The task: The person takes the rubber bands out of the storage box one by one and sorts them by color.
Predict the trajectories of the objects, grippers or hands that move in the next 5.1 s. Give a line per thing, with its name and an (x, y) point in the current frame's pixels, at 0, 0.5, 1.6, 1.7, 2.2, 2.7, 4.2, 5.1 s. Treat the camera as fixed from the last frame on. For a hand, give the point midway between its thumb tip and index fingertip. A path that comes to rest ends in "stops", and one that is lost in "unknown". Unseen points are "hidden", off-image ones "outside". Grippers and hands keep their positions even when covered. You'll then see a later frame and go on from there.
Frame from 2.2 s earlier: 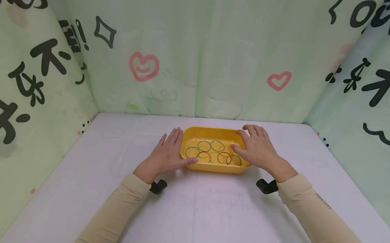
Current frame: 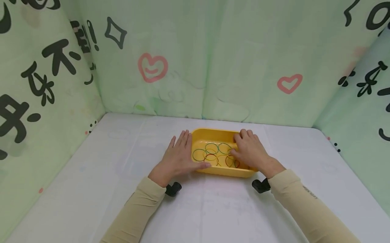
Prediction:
yellow rubber band: hidden hidden hidden hidden hidden (235, 150) (243, 142) (261, 137)
right hand: (239, 146) (239, 147) (239, 148) (238, 148) (240, 148) (241, 146) (254, 138) (275, 133)

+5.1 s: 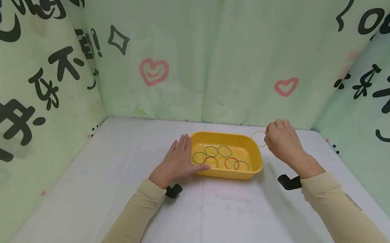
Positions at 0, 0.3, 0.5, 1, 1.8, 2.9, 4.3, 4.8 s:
yellow rubber band: (259, 139) (264, 141) (266, 142) (269, 152) (270, 161) hidden (269, 161) (269, 161)
right hand: (273, 135) (278, 137) (280, 139) (283, 149) (285, 155) (263, 145) (242, 149) (241, 150)

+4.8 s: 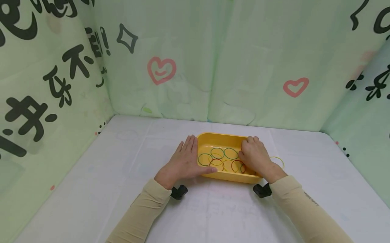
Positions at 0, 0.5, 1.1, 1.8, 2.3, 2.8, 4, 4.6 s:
green rubber band: (231, 154) (231, 154) (231, 154) (231, 154) (234, 155) (238, 155) (257, 148) (268, 145)
right hand: (248, 151) (246, 151) (245, 153) (245, 154) (249, 151) (251, 150) (268, 142) (279, 139)

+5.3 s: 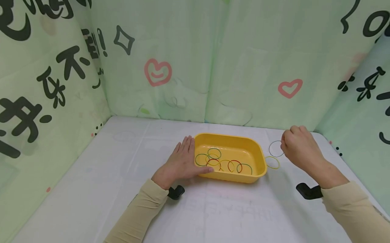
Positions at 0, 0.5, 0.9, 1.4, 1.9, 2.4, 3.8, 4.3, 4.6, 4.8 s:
green rubber band: (277, 148) (282, 157) (287, 166) (293, 171) stops
right hand: (288, 142) (295, 151) (299, 159) (305, 165) (304, 165) (294, 160) (260, 151) (247, 152) (246, 154) (247, 155)

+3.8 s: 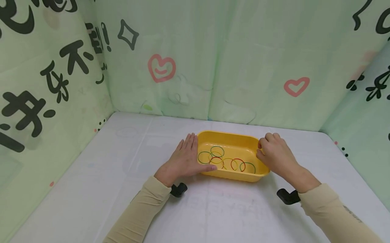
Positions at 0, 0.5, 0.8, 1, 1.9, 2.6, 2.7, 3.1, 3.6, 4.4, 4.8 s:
red rubber band: (238, 165) (238, 165) (238, 165) (238, 165) (238, 165) (238, 164) (238, 164) (240, 162) (246, 156) (253, 149) (258, 147)
right hand: (264, 150) (251, 151) (250, 153) (251, 154) (248, 159) (248, 159) (248, 158) (250, 155) (255, 150) (265, 143) (270, 141)

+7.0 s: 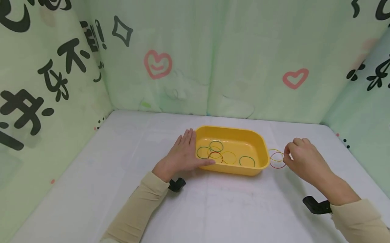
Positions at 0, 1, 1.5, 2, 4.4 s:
red rubber band: (278, 160) (272, 169) (272, 170) (272, 170) hidden
right hand: (291, 155) (284, 163) (282, 152) (270, 147) (249, 155)

